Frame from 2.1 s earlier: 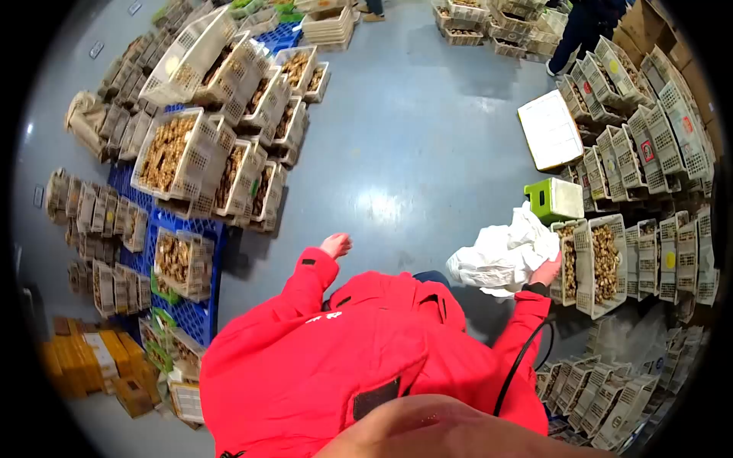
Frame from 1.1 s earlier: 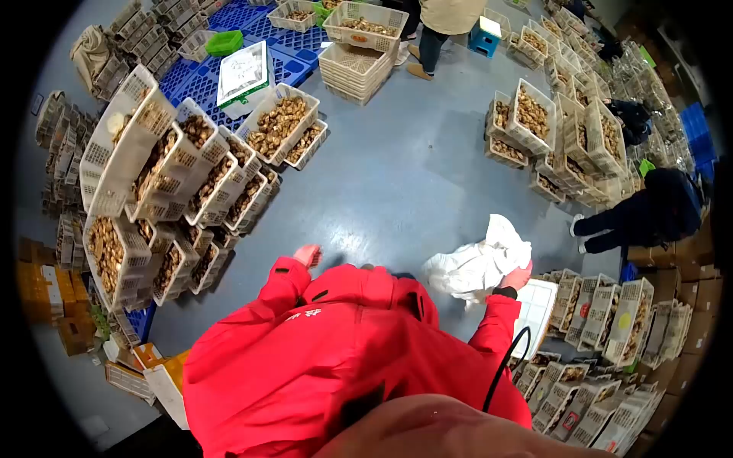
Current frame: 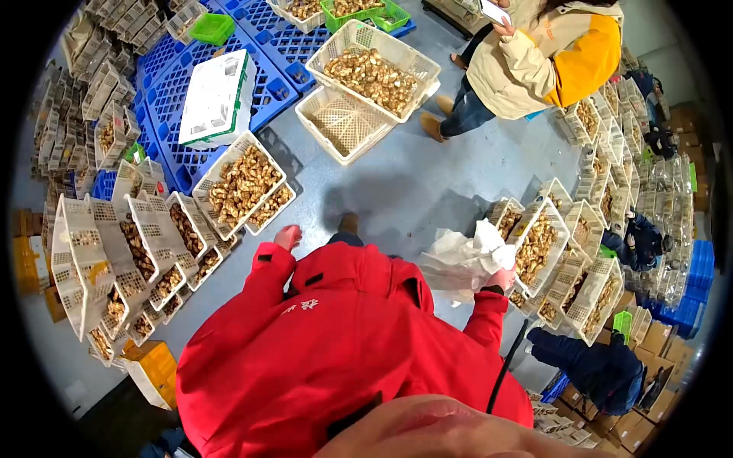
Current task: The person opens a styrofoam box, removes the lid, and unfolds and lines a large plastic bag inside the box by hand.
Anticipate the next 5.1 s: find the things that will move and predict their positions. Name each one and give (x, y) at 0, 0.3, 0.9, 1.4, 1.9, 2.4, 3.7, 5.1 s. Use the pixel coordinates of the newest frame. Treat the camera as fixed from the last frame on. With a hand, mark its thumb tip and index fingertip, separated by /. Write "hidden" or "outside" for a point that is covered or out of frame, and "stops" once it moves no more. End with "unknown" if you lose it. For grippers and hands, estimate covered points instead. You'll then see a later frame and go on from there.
crumpled white sheets: (470, 256) (469, 223) (486, 165) (483, 167) (483, 160) (473, 150) (478, 150) (472, 160)
left hand: (295, 224)/(298, 227) (309, 168)/(314, 169) (331, 164)/(333, 167) (336, 141)/(338, 145) (330, 141)/(333, 145) (330, 141)/(333, 145) (327, 142)/(330, 143) (330, 144)/(330, 150)
right hand: (498, 258)/(511, 258) (498, 216)/(509, 218) (509, 157)/(517, 157) (512, 161)/(520, 162) (508, 149)/(516, 152) (506, 144)/(513, 145) (506, 141)/(515, 145) (502, 150)/(513, 153)

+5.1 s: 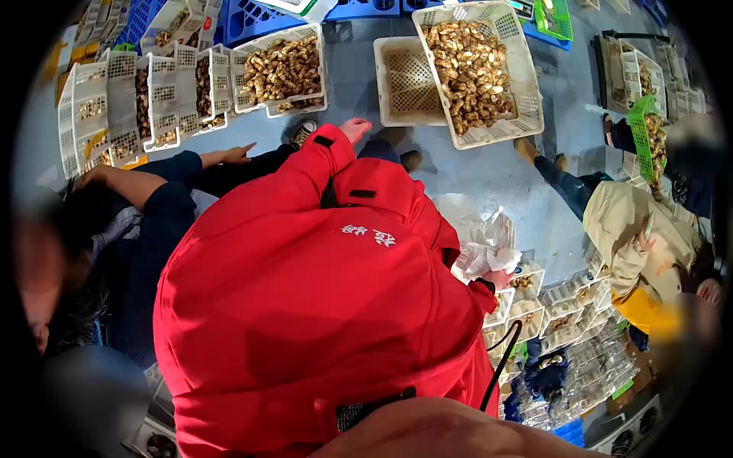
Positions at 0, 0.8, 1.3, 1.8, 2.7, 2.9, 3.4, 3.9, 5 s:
crumpled white sheets: (479, 238) (481, 228) (490, 243) (481, 261) (482, 247) (492, 260) (472, 259) (500, 249) (477, 133)
left hand: (371, 124)/(370, 124) (359, 132)/(356, 129) (298, 71)/(271, 68) (311, 66)/(301, 64) (354, 94)/(355, 95) (361, 97)/(359, 100) (307, 79)/(309, 82) (354, 112)/(352, 119) (458, 144)/(471, 126)
right hand: (505, 260)/(512, 268) (507, 253)/(517, 257) (513, 264)/(519, 270) (500, 280)/(505, 288) (497, 265)/(505, 269) (508, 282)/(511, 286) (493, 292)/(498, 296) (523, 256)/(530, 260) (488, 152)/(498, 132)

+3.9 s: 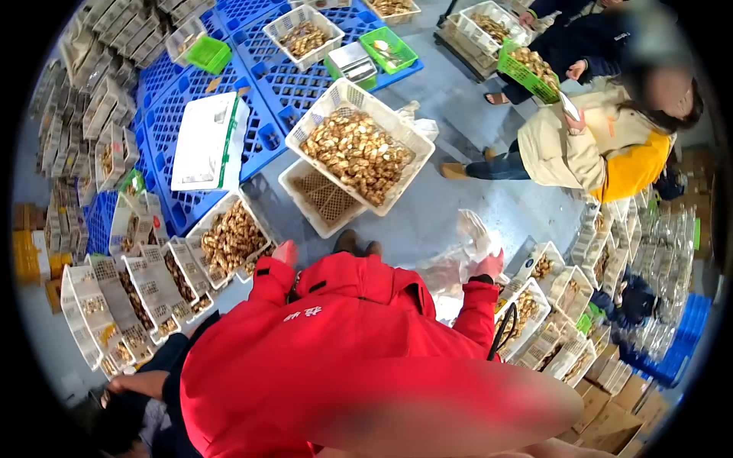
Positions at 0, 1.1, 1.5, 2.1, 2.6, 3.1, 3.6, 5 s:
crumpled white sheets: (463, 259) (371, 186) (272, 229) (236, 213) (181, 135) (216, 118) (257, 107) (353, 128)
left hand: (290, 241)/(292, 247) (342, 213)/(342, 195) (222, 238)/(222, 239) (203, 214)/(210, 211) (170, 135)/(174, 126) (206, 115)/(204, 109) (265, 130)/(259, 115) (379, 96)/(360, 85)
right hand: (484, 247)/(496, 245) (356, 202)/(355, 184) (380, 190)/(377, 181) (371, 184)/(370, 177) (419, 189)/(416, 182) (449, 202)/(447, 194) (476, 208)/(472, 200) (533, 177)/(528, 175)

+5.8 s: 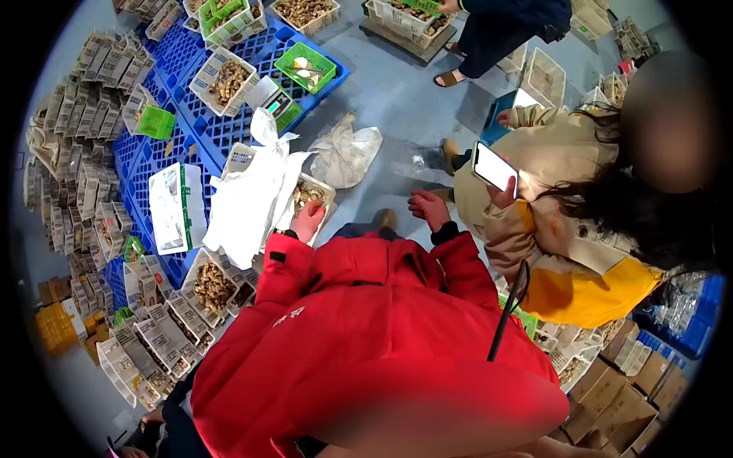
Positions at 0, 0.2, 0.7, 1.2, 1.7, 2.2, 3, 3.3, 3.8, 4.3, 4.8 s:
left hand: (324, 209)/(322, 204) (331, 208)/(328, 201) (323, 217)/(322, 212) (321, 225)/(322, 222) (319, 230)/(317, 224) (322, 227)/(317, 217) (299, 246)/(300, 245) (293, 241)/(297, 242) (292, 285)/(295, 285) (309, 333)/(312, 330) (349, 405)/(350, 400)
right hand: (417, 196)/(413, 193) (425, 196)/(421, 191) (412, 208)/(408, 203) (412, 216)/(408, 212) (409, 221)/(406, 216) (411, 218)/(407, 213) (400, 215)/(403, 207) (383, 212)/(383, 206) (349, 205)/(345, 200) (324, 238)/(319, 237) (292, 401)/(294, 398)

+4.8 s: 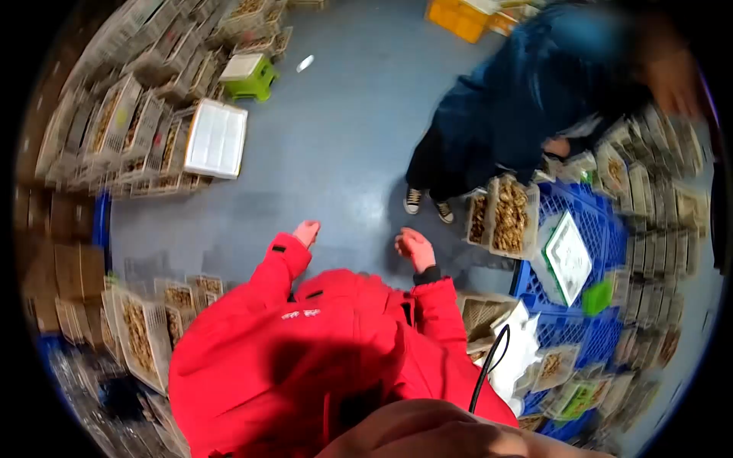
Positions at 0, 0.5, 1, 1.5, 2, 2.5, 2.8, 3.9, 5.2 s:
left hand: (320, 224)/(321, 226) (304, 126)/(308, 127) (269, 132)/(269, 134) (317, 26)/(318, 30) (337, 1)/(337, 4) outside outside outside outside
right hand: (409, 235)/(404, 230) (375, 134)/(371, 134) (398, 97)/(399, 98) (416, 65)/(414, 68) (424, 13)/(427, 14) outside outside outside outside

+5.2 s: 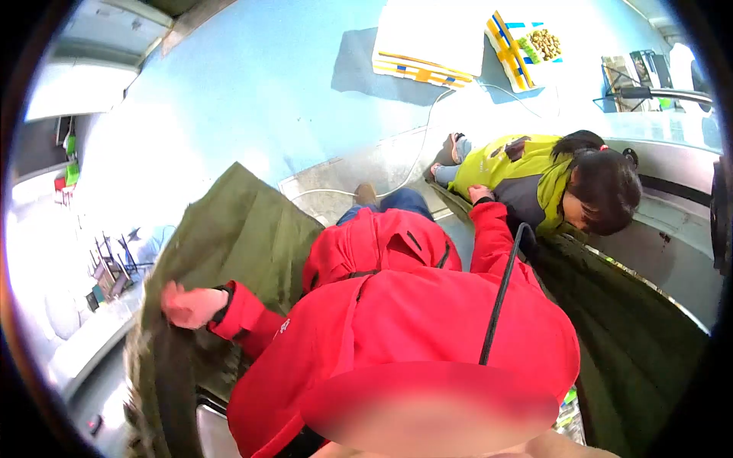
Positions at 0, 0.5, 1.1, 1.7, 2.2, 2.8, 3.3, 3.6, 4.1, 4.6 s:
styrofoam box with yellow tape: (426, 55) (426, 55) (426, 55) (428, 44) (451, 42) (408, 86) (373, 165) (403, 164) (423, 172) (427, 160)
white styrofoam lid: (428, 30) (428, 30) (428, 30) (444, 28) (470, 36) (430, 78) (407, 145) (424, 159) (439, 180) (439, 169)
green quilted curtain with window: (223, 281) (255, 151) (325, 293) (378, 374) (378, 374) (378, 374) (378, 374) (378, 374) (378, 374) (387, 366)
left hand: (169, 296)/(167, 292) (204, 171)/(189, 184) outside/(307, 5) outside outside (414, 5)/(417, 12) (458, 68)/(470, 76) (456, 85)/(457, 94) (457, 128)/(461, 135) (466, 130)/(474, 133)
right hand: (469, 186)/(469, 188) (439, 92)/(439, 95) (420, 78)/(423, 85) (424, 58)/(422, 65) (410, 45)/(403, 52) (352, 60)/(350, 62) (317, 141)/(312, 149) (331, 157)/(326, 165) (353, 176)/(351, 188) (387, 277)/(388, 283)

